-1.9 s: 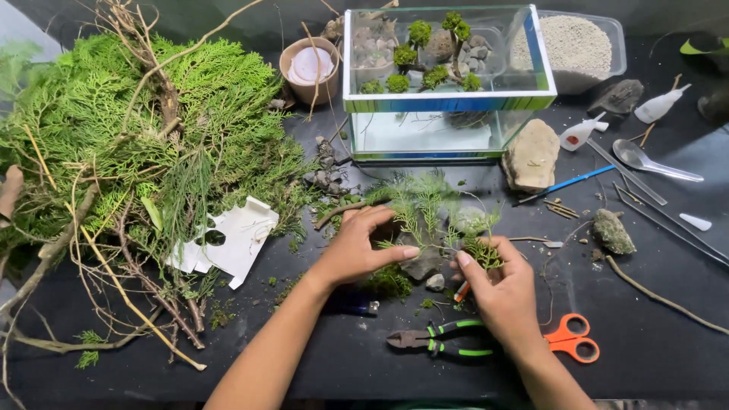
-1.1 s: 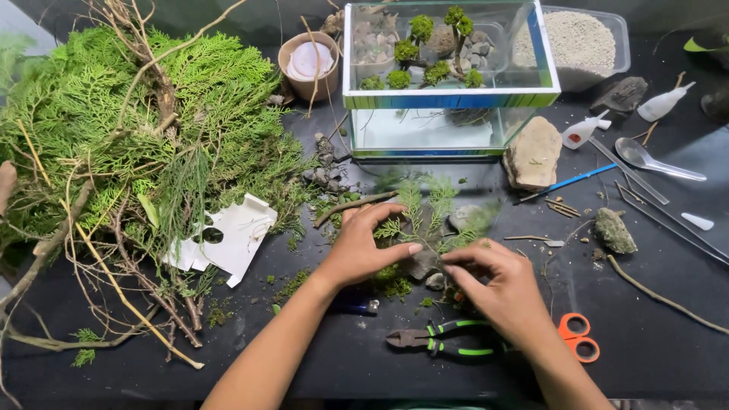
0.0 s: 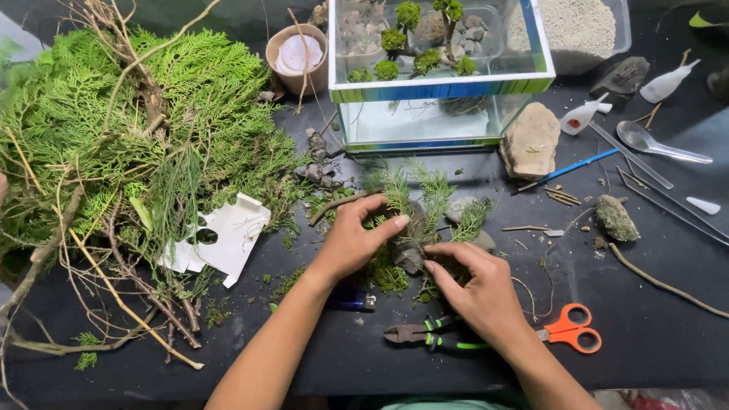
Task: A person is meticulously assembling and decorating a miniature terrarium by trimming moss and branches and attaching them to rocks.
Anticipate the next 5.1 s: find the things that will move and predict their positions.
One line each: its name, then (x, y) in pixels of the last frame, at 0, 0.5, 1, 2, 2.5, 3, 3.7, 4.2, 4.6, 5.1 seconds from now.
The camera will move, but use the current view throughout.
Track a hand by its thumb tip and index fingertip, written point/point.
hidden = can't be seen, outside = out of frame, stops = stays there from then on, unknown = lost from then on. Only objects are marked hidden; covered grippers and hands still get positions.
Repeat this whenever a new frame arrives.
green conifer sprig: (428, 214) (423, 212) (420, 215) (412, 259) (403, 243) (403, 242) stops
left hand: (406, 222)/(389, 195) (406, 225)/(389, 217) (404, 225)/(392, 214) (344, 187)/(404, 208) (389, 214)/(387, 226) (408, 217)/(397, 212) (404, 221)/(395, 207) (409, 223)/(399, 212) (396, 202)/(397, 209) (365, 176)/(383, 178)
right hand: (428, 266)/(426, 250) (424, 264)/(433, 263) (419, 273)/(436, 250) (443, 226)/(441, 197) (411, 203)/(404, 182) (410, 204)/(404, 179) (417, 189)/(413, 154) (426, 221)/(425, 196) (422, 226)/(419, 209) (421, 226)/(419, 209)

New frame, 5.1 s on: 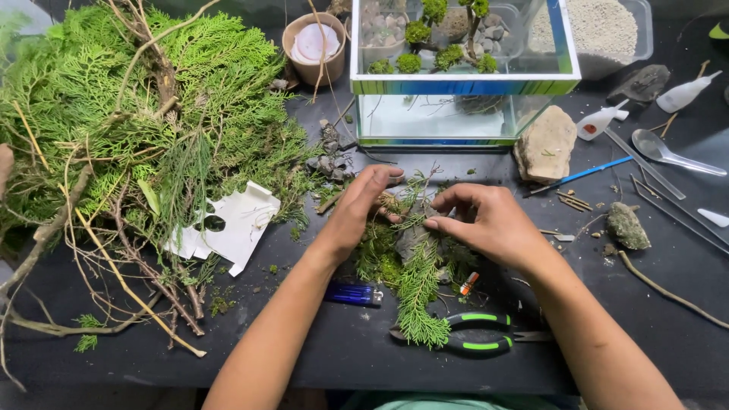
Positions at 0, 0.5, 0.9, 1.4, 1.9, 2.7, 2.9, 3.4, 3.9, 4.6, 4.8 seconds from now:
green conifer sprig: (417, 233) (416, 233) (415, 233) (416, 231) (414, 228) (422, 214) (419, 214) (410, 226) (410, 228) (422, 235) (424, 235)
left hand: (382, 170)/(397, 173) (399, 188)/(402, 186) (394, 194)/(395, 193) (406, 199)/(402, 185) (406, 196)/(404, 183) (403, 216)/(384, 190) (402, 227)/(388, 190) (389, 225)/(382, 194) (387, 227)/(384, 198) (411, 254)/(411, 237) (411, 260)/(412, 240)
right hand: (434, 224)/(433, 207) (435, 225)/(433, 208) (434, 225)/(433, 207) (433, 223)/(427, 202) (420, 198)/(419, 193) (441, 184)/(440, 184) (435, 186)/(435, 185) (432, 194)/(432, 187) (432, 244)/(428, 221) (452, 231)/(437, 218) (453, 243)/(443, 226)

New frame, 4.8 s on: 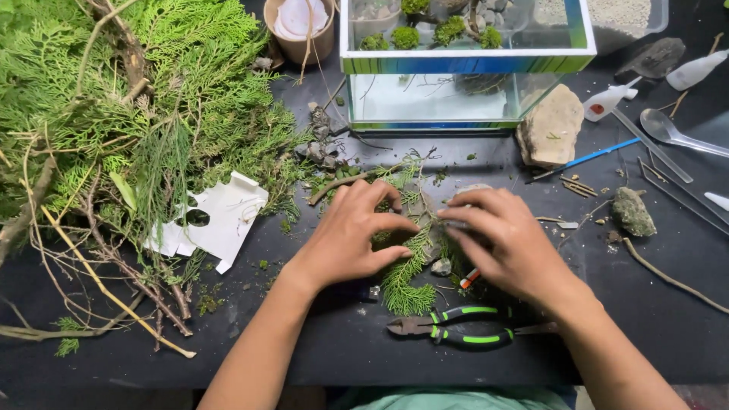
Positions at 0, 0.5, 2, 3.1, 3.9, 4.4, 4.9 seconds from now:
orange-handled scissors: (539, 329) (539, 329) (539, 329) (594, 327) (470, 170) (445, 173) (450, 169)
left hand: (407, 253)/(409, 231) (398, 240)/(421, 222) (424, 246)/(427, 210) (423, 248)/(426, 203) (426, 246)/(426, 212) stops
right hand: (452, 234)/(441, 217) (450, 241)/(440, 225) outside (623, 336)/(622, 313) (491, 152)/(474, 153) (459, 167)/(453, 153) (462, 161)/(462, 149)

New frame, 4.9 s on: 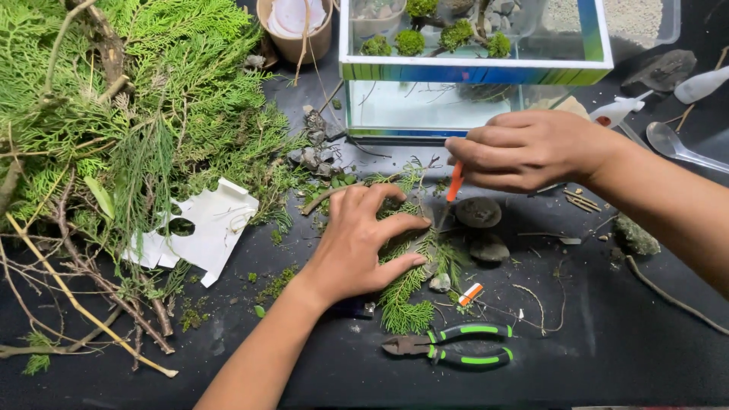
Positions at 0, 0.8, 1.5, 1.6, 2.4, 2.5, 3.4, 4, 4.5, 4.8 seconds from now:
orange-handled scissors: (454, 184) (499, 194) (452, 213) (451, 215) (494, 199) (506, 198) (472, 173) (401, 187) (396, 191) (397, 181)
left hand: (424, 261)/(422, 226) (423, 259)/(427, 218) (422, 258)/(426, 220) (420, 257)/(424, 224) (424, 259)/(426, 219) (424, 259)/(426, 219) (499, 334)/(467, 249) (480, 318)/(452, 244) stops
right hand: (466, 174)/(466, 161) (518, 209)/(536, 197) (473, 214)/(486, 230) (473, 217)/(487, 233) (508, 218)/(532, 197) (514, 220)/(542, 192) (497, 157)/(504, 141) (412, 160)/(422, 180) (410, 170)/(420, 187) (401, 158)/(419, 169)

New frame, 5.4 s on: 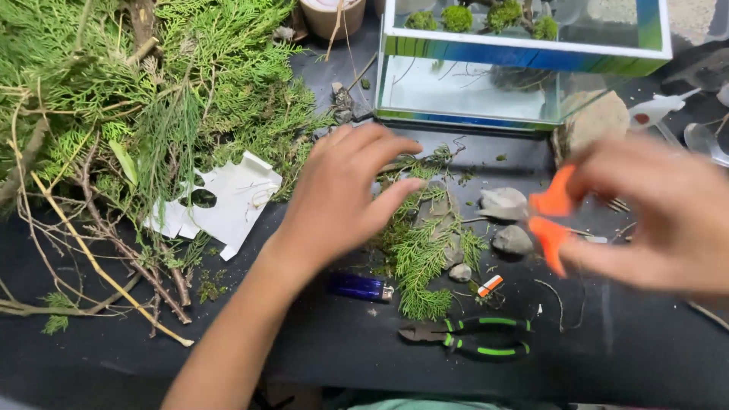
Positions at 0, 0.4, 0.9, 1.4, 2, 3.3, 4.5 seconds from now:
orange-handled scissors: (544, 219) (474, 310) (437, 288) (558, 280) (558, 285) (486, 279) (532, 284)
green conifer sprig: (424, 233) (435, 236) (435, 230) (436, 231) (437, 231) (434, 227) (447, 229)
left hand: (425, 187)/(422, 150) (458, 223)/(447, 176) (456, 221)/(438, 184) (453, 223)/(445, 185) (455, 218)/(447, 191) (474, 202)/(473, 162) (471, 182)/(466, 145)
right hand: (543, 253)/(575, 216) (489, 335)/(482, 372) (445, 297)/(429, 342) (566, 310)/(513, 308) (543, 312)/(516, 305) (492, 316)/(528, 285) (529, 332)/(566, 298)

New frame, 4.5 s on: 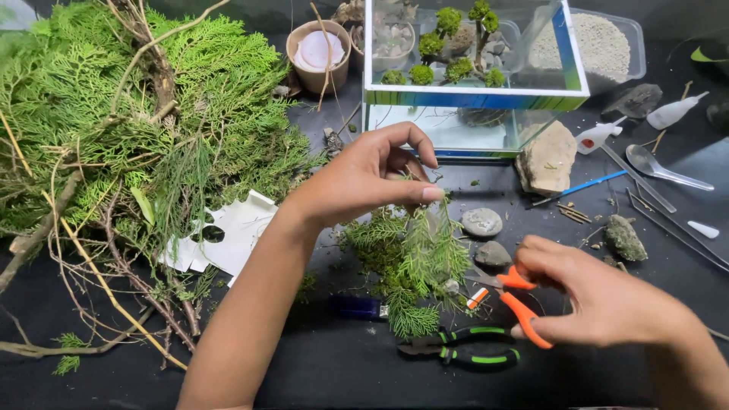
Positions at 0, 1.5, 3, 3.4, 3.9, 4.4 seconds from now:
orange-handled scissors: (509, 289) (499, 298) (535, 294) stops
green conifer sprig: (424, 237) (429, 216) (400, 199) (370, 176) (325, 159) (331, 158)
small green conifer clipping: hidden hidden (380, 232) (380, 232) (379, 224) (412, 181)
left hand: (439, 198)/(433, 170) (434, 183)/(434, 169) (395, 195)/(396, 177) (342, 168)/(343, 163) (289, 146)/(293, 143) (288, 144)/(292, 141)
right hand: (511, 332)/(539, 298) (513, 323)/(523, 309) (403, 196)/(395, 177) (404, 188)/(393, 169) (401, 223)/(392, 214) (440, 198)/(429, 180)

